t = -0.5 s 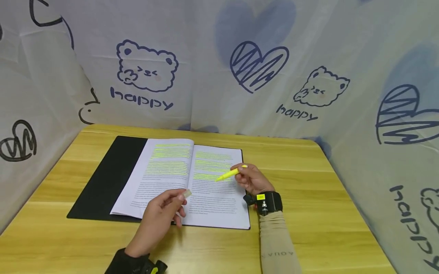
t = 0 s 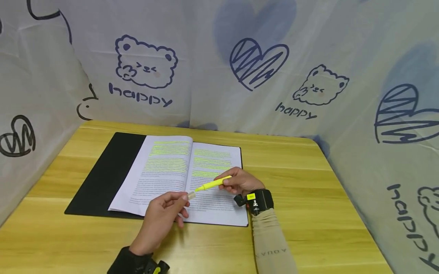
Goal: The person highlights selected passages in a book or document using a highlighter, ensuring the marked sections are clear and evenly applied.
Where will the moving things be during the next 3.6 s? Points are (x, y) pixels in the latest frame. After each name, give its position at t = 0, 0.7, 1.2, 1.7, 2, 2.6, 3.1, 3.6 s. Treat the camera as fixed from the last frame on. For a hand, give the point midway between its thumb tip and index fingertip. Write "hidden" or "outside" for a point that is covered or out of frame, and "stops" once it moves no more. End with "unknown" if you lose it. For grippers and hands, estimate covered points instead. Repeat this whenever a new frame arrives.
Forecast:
yellow highlighter: (213, 183) (204, 191) (201, 193) (196, 193) (200, 200) (210, 190) (262, 168) (266, 171)
clear highlighter cap: (190, 196) (186, 200) (185, 201) (178, 198) (183, 201) (193, 184) (257, 154) (263, 160)
left hand: (189, 193) (187, 198) (186, 198) (180, 195) (182, 196) (178, 193) (124, 187) (99, 200)
right hand: (218, 178) (210, 182) (209, 185) (205, 188) (199, 196) (203, 186) (255, 164) (261, 167)

